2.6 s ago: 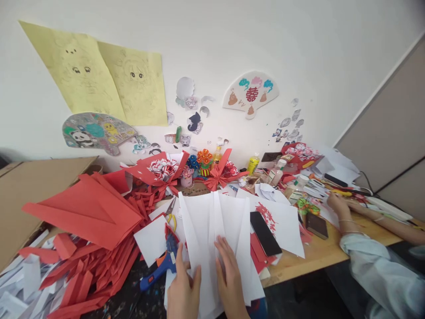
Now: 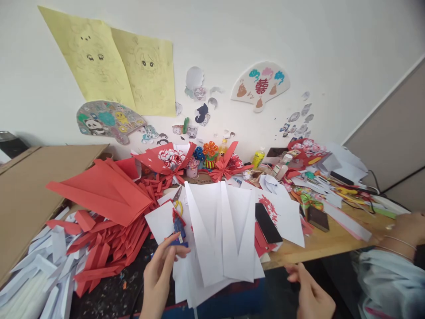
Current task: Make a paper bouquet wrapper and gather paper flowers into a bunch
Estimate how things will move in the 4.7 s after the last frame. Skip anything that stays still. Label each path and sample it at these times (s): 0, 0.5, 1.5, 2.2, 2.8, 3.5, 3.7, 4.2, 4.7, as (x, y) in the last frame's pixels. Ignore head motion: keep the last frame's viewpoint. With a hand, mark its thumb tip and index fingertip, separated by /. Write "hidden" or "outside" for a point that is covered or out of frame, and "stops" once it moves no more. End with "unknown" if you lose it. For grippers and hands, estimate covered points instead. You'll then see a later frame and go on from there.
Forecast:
white pleated paper wrapper: (221, 230) (221, 230) (218, 190) (235, 197) (224, 191) (202, 192) (207, 213) (213, 215) (214, 199)
left hand: (174, 248)/(176, 236) (201, 246)/(194, 234) (198, 211)/(196, 205) (202, 223)/(203, 214) (197, 224)/(198, 216) (188, 250)/(184, 240) (185, 263)/(183, 250) (194, 252)/(188, 238) unknown
right hand: (297, 265)/(292, 275) (250, 249)/(257, 239) unknown

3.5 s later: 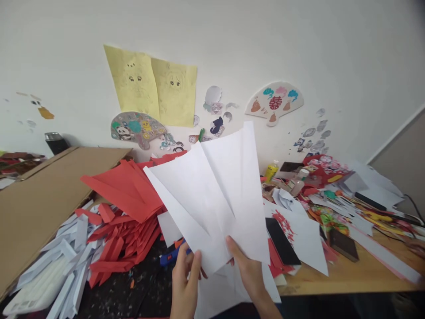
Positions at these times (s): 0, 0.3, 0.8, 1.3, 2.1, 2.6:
white pleated paper wrapper: (216, 197) (220, 219) (226, 222) (226, 206) (223, 202) (221, 201)
left hand: (201, 254)/(196, 245) (197, 266)/(193, 255) (205, 258)/(199, 244) unknown
right hand: (229, 241)/(235, 239) (225, 261)/(230, 255) (223, 248)/(219, 254) (223, 226)/(221, 233) (223, 230)/(227, 226) (224, 231)/(232, 225)

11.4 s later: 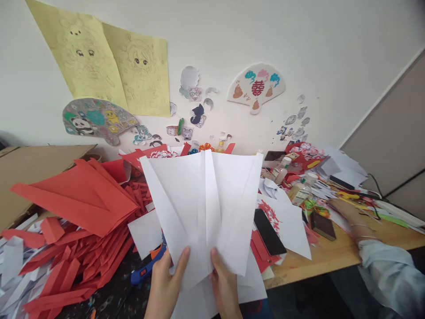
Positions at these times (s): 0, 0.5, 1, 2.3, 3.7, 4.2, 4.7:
white pleated paper wrapper: (205, 215) (214, 211) (215, 211) (198, 211) (231, 224) (229, 221) (227, 218)
red pleated paper sheet: (83, 195) (83, 195) (83, 195) (83, 195) (82, 198) (83, 202) (121, 200)
left hand: (189, 251)/(188, 245) (201, 256)/(186, 234) (203, 254)/(186, 232) (184, 247)/(184, 244) (96, 232)/(100, 242) (90, 234)/(87, 252) unknown
right hand: (214, 248)/(223, 237) (213, 252)/(214, 244) (210, 252)/(208, 247) (225, 251)/(220, 254) (248, 255)/(259, 243) unknown

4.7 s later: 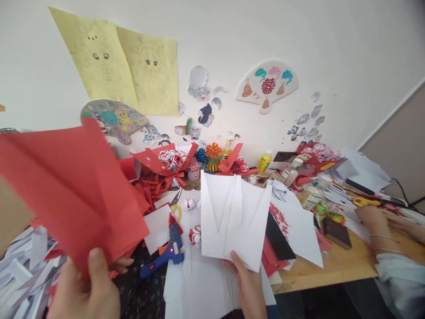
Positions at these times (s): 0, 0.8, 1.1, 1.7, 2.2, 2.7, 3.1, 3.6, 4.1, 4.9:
white pleated paper wrapper: (234, 219) (252, 214) (256, 218) (253, 222) (256, 222) (263, 242) (261, 247) (258, 244) (254, 238) (250, 237)
red pleated paper sheet: (132, 197) (188, 196) (185, 194) (182, 192) (181, 194) (203, 216) (203, 225) (200, 228) stops
right hand: (235, 249)/(243, 235) (233, 258)/(231, 251) (232, 263)/(224, 265) (226, 263)/(223, 259) (281, 227)/(277, 215) (262, 282)/(266, 270) (256, 282)/(278, 279) (254, 282)/(271, 277) (252, 277)/(257, 278) (250, 272)/(271, 266)

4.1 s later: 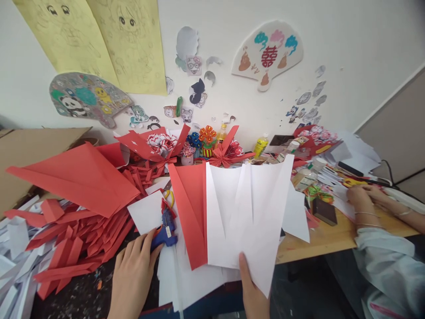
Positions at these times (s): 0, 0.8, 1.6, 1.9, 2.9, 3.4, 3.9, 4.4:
white pleated paper wrapper: (245, 221) (242, 219) (227, 221) (227, 221) (227, 221) (227, 221) (227, 221) (232, 227)
blue hot glue gun: (164, 233) (160, 237) (161, 239) (159, 249) (159, 243) (153, 253) (147, 268) (159, 251)
small red paper scrap: (167, 206) (167, 206) (167, 206) (167, 206) (161, 210) (162, 213) stops
left hand: (161, 244)/(154, 229) (151, 247)/(152, 229) (152, 250)/(150, 231) (143, 262)/(144, 239) (141, 254)/(141, 232) (132, 265)/(131, 245) (129, 285)/(140, 260) (145, 272)/(161, 263)
right hand: (243, 255)/(247, 255) (240, 251)/(262, 244) unknown

